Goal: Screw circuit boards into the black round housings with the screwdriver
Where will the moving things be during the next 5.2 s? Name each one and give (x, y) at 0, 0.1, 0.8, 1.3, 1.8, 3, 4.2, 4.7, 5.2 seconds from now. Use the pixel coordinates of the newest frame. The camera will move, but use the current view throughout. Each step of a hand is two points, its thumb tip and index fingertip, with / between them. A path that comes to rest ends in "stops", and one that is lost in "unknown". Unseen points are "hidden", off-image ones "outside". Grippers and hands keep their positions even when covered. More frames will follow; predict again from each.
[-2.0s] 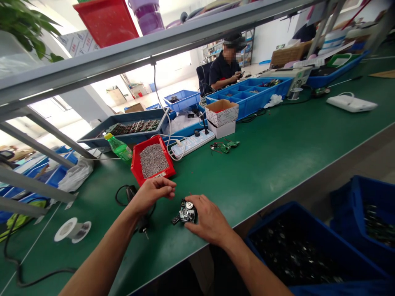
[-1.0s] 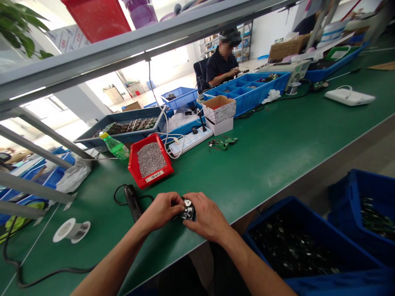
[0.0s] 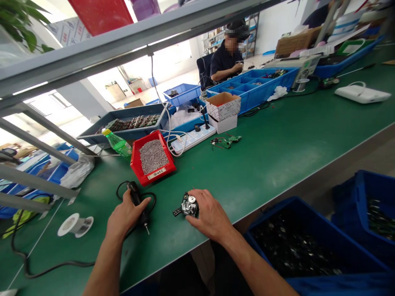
black electric screwdriver: (138, 203) (138, 200) (145, 172) (147, 176) (148, 176) (152, 174) (160, 175) (152, 173) (160, 170)
left hand: (146, 197)/(133, 193) (144, 198)/(134, 193) (146, 191)/(164, 174) (146, 193)/(166, 179) (149, 193)/(167, 180) (150, 196)/(171, 180) (158, 197)/(177, 180) (143, 194)/(172, 176) (157, 190)/(178, 175)

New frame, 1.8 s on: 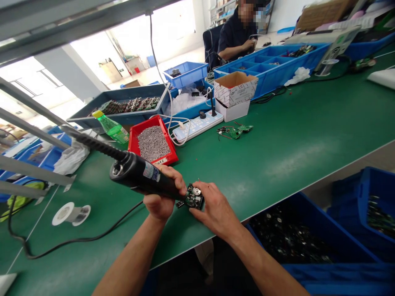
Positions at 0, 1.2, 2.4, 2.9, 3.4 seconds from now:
black electric screwdriver: (147, 178) (154, 176) (166, 178) (153, 175) (166, 171)
left hand: (149, 198)/(171, 177) (151, 202)/(177, 177) (161, 205)/(185, 179) (141, 200)/(178, 173) (160, 194)/(185, 172)

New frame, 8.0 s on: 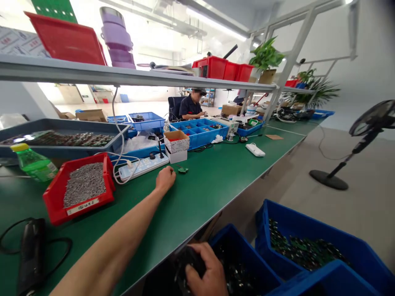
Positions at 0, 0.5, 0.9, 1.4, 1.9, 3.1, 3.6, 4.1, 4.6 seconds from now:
black housing with silver disc: (188, 265) (137, 236) (131, 239) (131, 239) (131, 239) (134, 247) (127, 247) (124, 249) (124, 250)
green circuit board with wires: (172, 169) (111, 239) outside outside outside (79, 286) (85, 274) (114, 257) (119, 254)
left hand: (175, 172)/(174, 171) (100, 235)/(103, 228) (82, 283)/(94, 272) outside outside outside/(73, 291) (74, 291)/(80, 279) (105, 271)/(112, 261) (114, 262)/(119, 254)
right hand: (182, 262)/(178, 248) (139, 227)/(137, 221) outside/(94, 275) outside (92, 295)/outside (152, 239)/(133, 230) (120, 256)/(129, 230) (126, 260)/(137, 228) (124, 260)/(135, 229)

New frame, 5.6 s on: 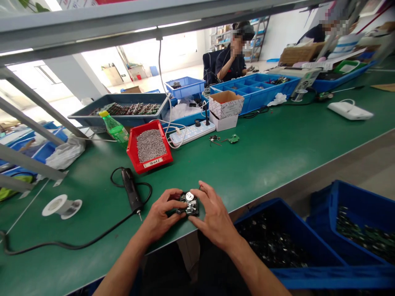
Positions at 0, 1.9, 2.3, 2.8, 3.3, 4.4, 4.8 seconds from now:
black housing with silver disc: (190, 204) (185, 196) stops
green circuit board with wires: (188, 207) (182, 200) stops
left hand: (184, 212)/(189, 208) (152, 146)/(154, 145) (169, 184)/(169, 183) (176, 193)/(175, 196) (176, 195)/(176, 196) (159, 150)/(158, 150) (155, 148)/(155, 149)
right hand: (193, 215)/(190, 195) (182, 206)/(181, 197) (184, 205)/(180, 195) (184, 204)/(180, 196) (184, 204)/(180, 196) (185, 205)/(181, 187) (185, 204)/(181, 188)

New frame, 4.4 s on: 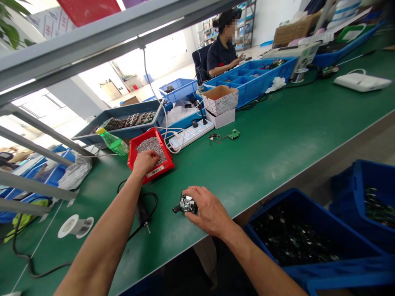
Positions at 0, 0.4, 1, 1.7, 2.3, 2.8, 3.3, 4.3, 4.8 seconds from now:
left hand: (159, 158)/(158, 158) (154, 157)/(155, 157) (166, 168)/(164, 168) (179, 204)/(181, 204) (162, 159)/(160, 159) (155, 158)/(156, 158) (159, 156)/(159, 157) (167, 180)/(166, 178) (180, 195)/(179, 193)

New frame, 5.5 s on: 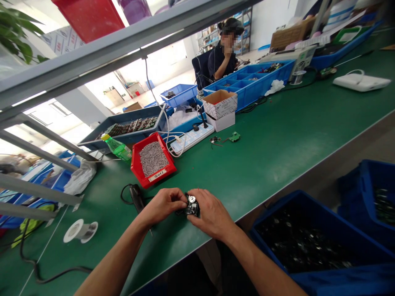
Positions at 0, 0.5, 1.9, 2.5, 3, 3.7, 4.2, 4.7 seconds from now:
left hand: (184, 206)/(185, 205) (187, 205)/(187, 209) (187, 206)/(189, 208) (162, 162)/(160, 160) (158, 160)/(159, 159) (172, 179)/(170, 178) (187, 204)/(187, 204) (187, 205)/(187, 205)

